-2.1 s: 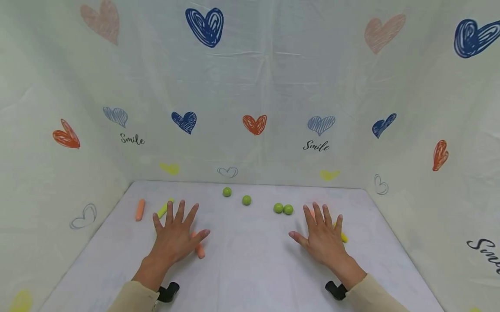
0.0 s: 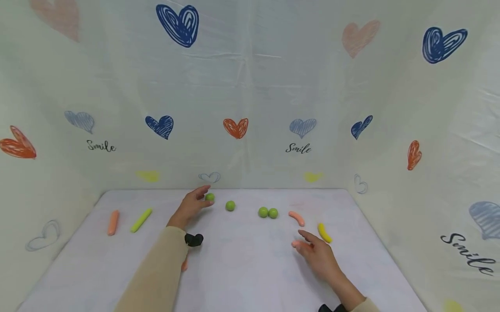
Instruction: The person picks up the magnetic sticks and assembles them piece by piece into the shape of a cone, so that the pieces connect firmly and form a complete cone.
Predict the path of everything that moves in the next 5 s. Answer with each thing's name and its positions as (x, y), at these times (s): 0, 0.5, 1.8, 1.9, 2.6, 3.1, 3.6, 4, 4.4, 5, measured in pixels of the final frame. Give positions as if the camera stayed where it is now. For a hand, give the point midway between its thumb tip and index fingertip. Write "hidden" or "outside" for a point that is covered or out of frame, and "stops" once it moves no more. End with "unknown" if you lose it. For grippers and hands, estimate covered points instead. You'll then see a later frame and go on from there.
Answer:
green magnetic ball: (209, 198) (210, 198) (210, 207) (210, 210) (225, 228) (236, 234) (240, 237) (244, 240) stops
curved pink magnetic stick: (295, 244) (300, 245) (298, 247) (297, 247) (288, 243) (272, 237) (260, 238) (257, 241) (255, 242) (250, 258)
left hand: (207, 195) (208, 197) (208, 210) (208, 212) (224, 230) (236, 238) (240, 240) stops
right hand: (296, 240) (299, 248) (297, 252) (296, 251) (286, 246) (272, 241) (257, 241) (255, 244) (254, 247) (250, 255)

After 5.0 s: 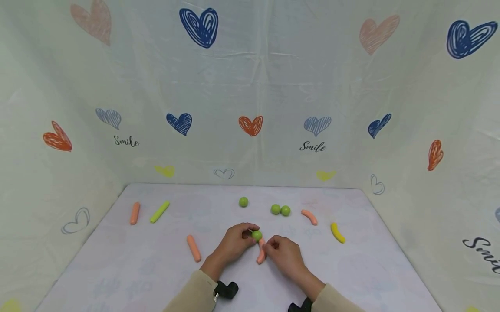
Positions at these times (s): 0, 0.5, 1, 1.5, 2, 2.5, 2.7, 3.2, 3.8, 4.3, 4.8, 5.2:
green magnetic ball: (256, 236) (258, 239) (259, 240) (259, 240) (260, 241) stops
curved pink magnetic stick: (263, 253) (253, 256) (252, 255) (255, 251) (253, 252) stops
left hand: (255, 238) (257, 241) (255, 243) (254, 253) stops
right hand: (262, 250) (258, 254) (257, 255) (260, 254) (277, 242) (306, 217) (307, 214) (306, 217) (304, 214) (304, 217) (301, 222) (300, 224)

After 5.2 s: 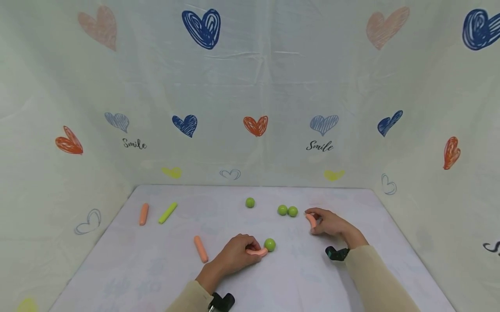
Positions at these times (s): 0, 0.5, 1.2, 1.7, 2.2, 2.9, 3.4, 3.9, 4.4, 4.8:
curved pink magnetic stick: (257, 252) (257, 252) (258, 253) (258, 252) (258, 254) (259, 255) (264, 259) (269, 260) (272, 261) (272, 262)
curved pink magnetic stick: (312, 220) (314, 221) (315, 222) (307, 224) (291, 231) (281, 235) (278, 234) (273, 233) stops
left hand: (259, 258) (259, 258) (259, 258) (259, 258) (259, 259) (260, 260) (265, 265) (270, 267) stops
right hand: (308, 225) (309, 224) (311, 221) (304, 221) (289, 229) (279, 234) (277, 233) (275, 234) (276, 239) (272, 249)

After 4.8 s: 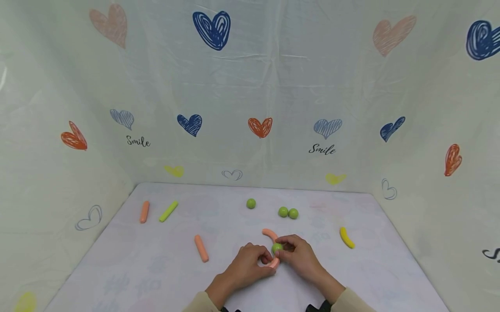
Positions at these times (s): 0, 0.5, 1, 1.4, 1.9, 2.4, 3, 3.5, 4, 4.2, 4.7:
green magnetic ball: (251, 204) (251, 204) (251, 204) (251, 204) (252, 204) (251, 204) (248, 207) (248, 207) (250, 213) (251, 216) (252, 224)
left hand: (272, 270) (264, 253) (249, 215) (247, 203) (249, 201) (251, 204) (249, 210) (247, 210) (248, 215) (250, 219) (251, 226)

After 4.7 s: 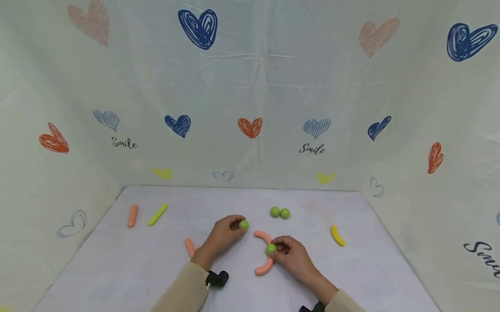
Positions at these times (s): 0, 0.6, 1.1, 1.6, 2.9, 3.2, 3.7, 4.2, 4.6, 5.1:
green magnetic ball: (244, 225) (246, 229) (249, 232) stops
left hand: (242, 227) (246, 231) (249, 233) stops
right hand: (268, 252) (268, 252) (269, 252) (270, 252) (268, 238) (267, 238) (269, 243) (269, 251) stops

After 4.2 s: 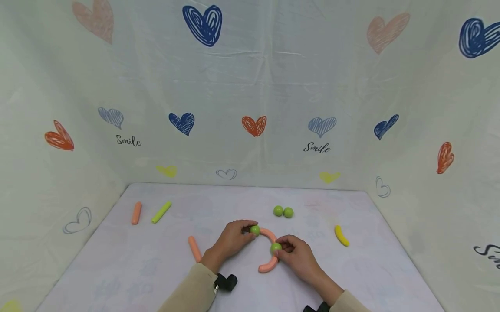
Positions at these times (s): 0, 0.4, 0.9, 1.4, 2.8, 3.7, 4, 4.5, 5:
green magnetic ball: (276, 249) (276, 249) (276, 249) (276, 249) (274, 251) (275, 251) (274, 252) (275, 252) (270, 258)
left hand: (254, 232) (255, 234) (254, 234) (254, 232) (254, 233) (253, 233) (253, 240) (264, 270) (256, 273)
right hand: (273, 250) (273, 250) (272, 251) (272, 251) (271, 253) (271, 253) (272, 254) (272, 254) (269, 260)

